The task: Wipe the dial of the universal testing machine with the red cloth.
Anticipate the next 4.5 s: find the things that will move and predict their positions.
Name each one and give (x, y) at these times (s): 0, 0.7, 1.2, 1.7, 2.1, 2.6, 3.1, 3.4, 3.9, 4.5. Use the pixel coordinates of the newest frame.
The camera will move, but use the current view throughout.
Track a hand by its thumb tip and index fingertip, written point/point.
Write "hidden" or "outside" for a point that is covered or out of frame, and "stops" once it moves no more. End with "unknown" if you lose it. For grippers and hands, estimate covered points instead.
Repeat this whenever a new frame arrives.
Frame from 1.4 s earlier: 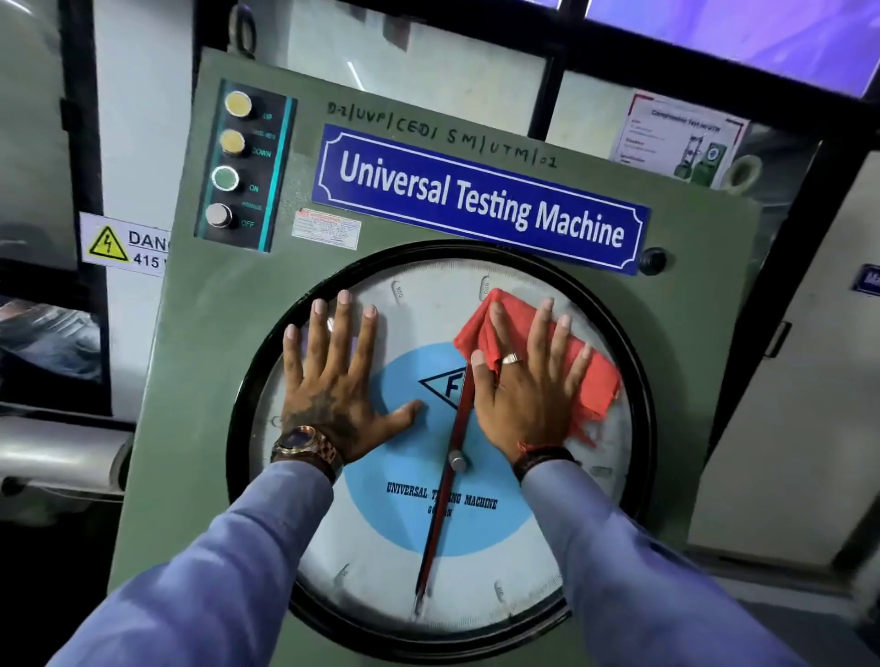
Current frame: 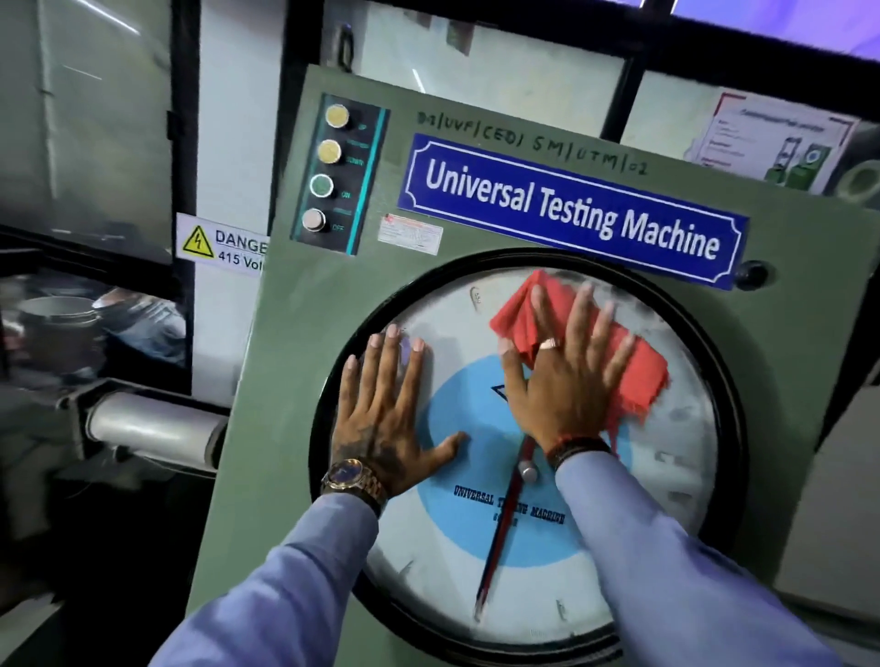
red cloth: (580, 344) (504, 355) (533, 350) (520, 276) (535, 281) (674, 337) (713, 389) (707, 367) (733, 400) (732, 398)
left hand: (462, 429)/(411, 343) (455, 435)/(379, 348) (449, 439)/(366, 348) (451, 424)/(384, 328) (489, 428)/(439, 335) (533, 387)/(495, 279) (562, 358)/(554, 265) (587, 355)/(588, 264) (599, 356)/(587, 270) (598, 357)/(592, 266)
right hand: (510, 349)/(545, 292) (444, 378)/(436, 326) (477, 357)/(488, 306) (466, 271)/(473, 235) (488, 276)/(495, 236) (632, 312)/(670, 278) (672, 347)/(710, 319) (656, 340)/(694, 305) (702, 354)/(727, 325) (707, 339)/(719, 307)

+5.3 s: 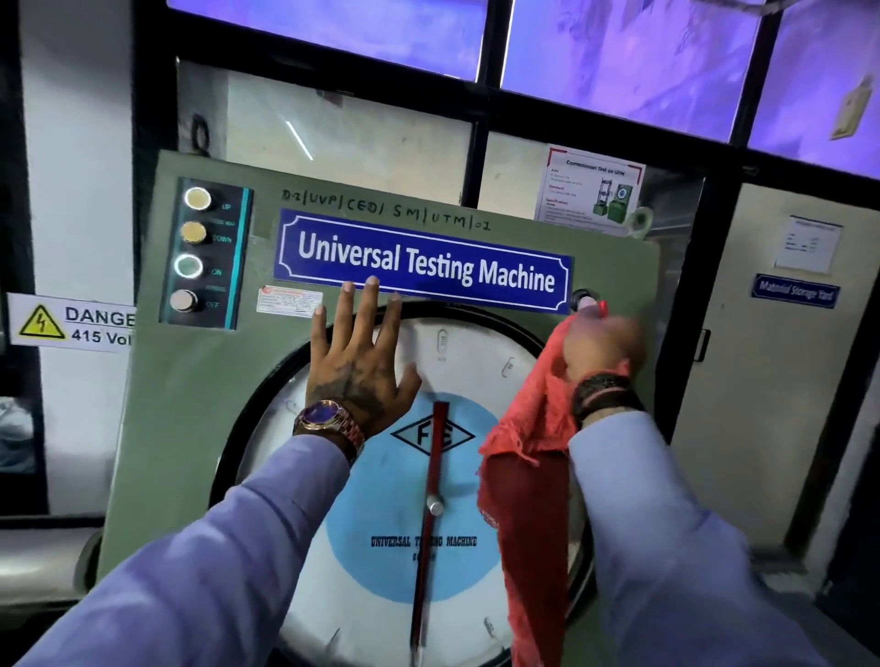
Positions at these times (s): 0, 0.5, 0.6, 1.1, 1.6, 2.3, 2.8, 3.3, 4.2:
red cloth: (529, 474) (457, 460) (449, 458) (412, 459) (398, 450) (268, 628) outside outside outside
left hand: (412, 367)/(390, 296) (344, 348)/(354, 303) (331, 343)/(358, 296) (288, 363)/(303, 315) (248, 392)/(274, 352) (224, 439)/(248, 381) (216, 454)/(239, 395) (278, 538)/(274, 442) (326, 599)/(318, 465)
right hand: (591, 302)/(594, 327) (458, 363)/(462, 327) (443, 334)/(443, 321) (412, 354)/(420, 317) (339, 398)/(339, 351) (248, 454)/(241, 437) (253, 563)/(234, 519) (254, 636)/(230, 589) outside

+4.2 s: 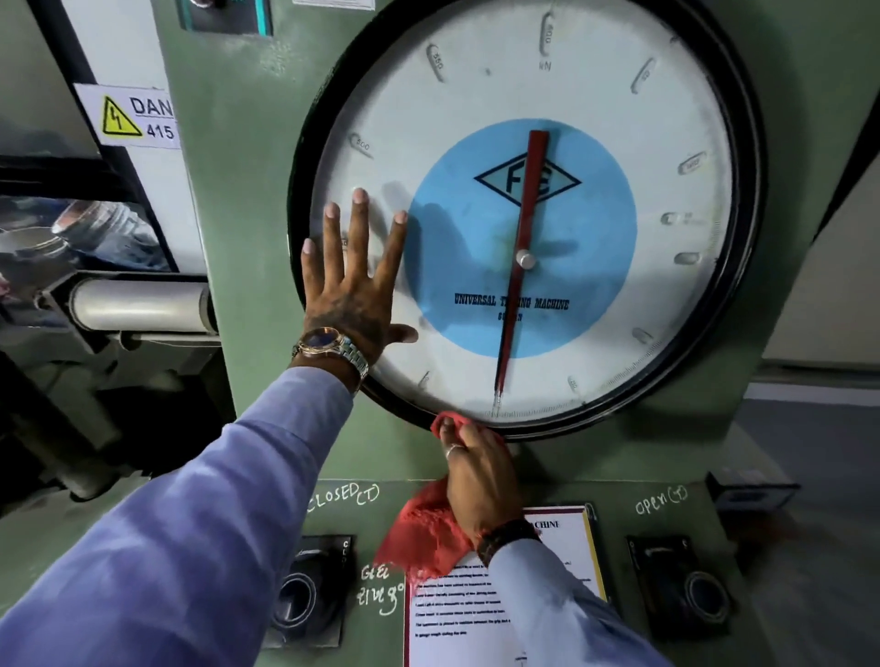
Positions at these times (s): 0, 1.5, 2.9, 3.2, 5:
red cloth: (429, 525) (563, 506) (668, 264) (662, 144) (437, 166)
left hand: (414, 342)/(393, 208) (521, 339)/(514, 201) (518, 197)/(507, 105) (524, 195)/(510, 80) (180, 81)/(123, 33)
right hand: (466, 455)/(451, 432) (613, 409)/(614, 394) (724, 105)/(707, 85) (610, 41)/(587, 8) outside

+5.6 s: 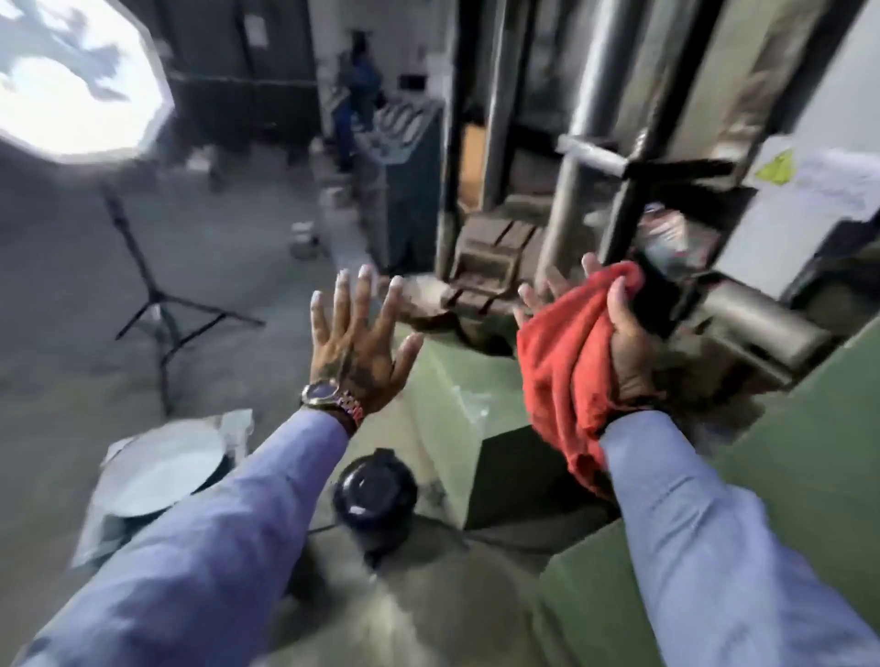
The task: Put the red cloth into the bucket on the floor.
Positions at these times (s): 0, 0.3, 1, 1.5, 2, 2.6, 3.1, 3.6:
red cloth: (588, 415) (408, 408) (358, 392) (361, 408) (367, 420) (347, 423) (346, 432) (356, 445)

